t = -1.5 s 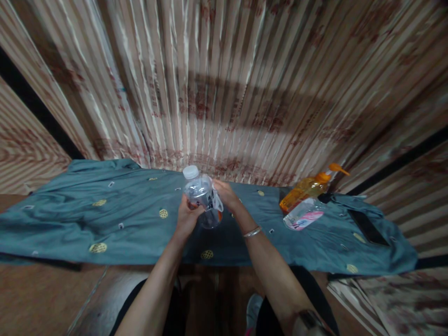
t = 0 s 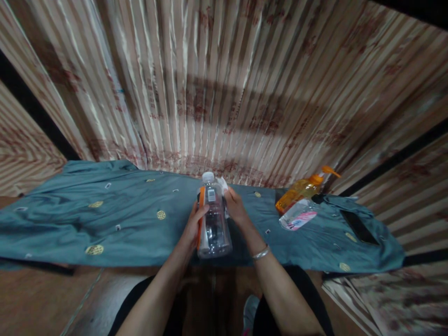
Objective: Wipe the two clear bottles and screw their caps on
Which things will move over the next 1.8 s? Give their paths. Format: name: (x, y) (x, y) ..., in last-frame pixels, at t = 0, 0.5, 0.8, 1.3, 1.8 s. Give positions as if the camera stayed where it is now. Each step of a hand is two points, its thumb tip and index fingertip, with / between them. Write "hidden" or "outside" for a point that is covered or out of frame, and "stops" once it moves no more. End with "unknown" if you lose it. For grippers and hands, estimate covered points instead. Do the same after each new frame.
clear bottle with white cap and orange-white label: (212, 218) (210, 215) (193, 201) (188, 192) (190, 194)
white wipe: (223, 189) (219, 195) (228, 219) (252, 195) (273, 231)
left hand: (209, 205)/(209, 200) (214, 212)/(210, 208) (200, 203)/(188, 198) (201, 203)/(181, 190) (202, 210)/(179, 192)
right hand: (222, 188)/(215, 187) (218, 202)/(216, 191) (225, 209)/(223, 215) (234, 194)/(237, 190) (277, 242)/(264, 230)

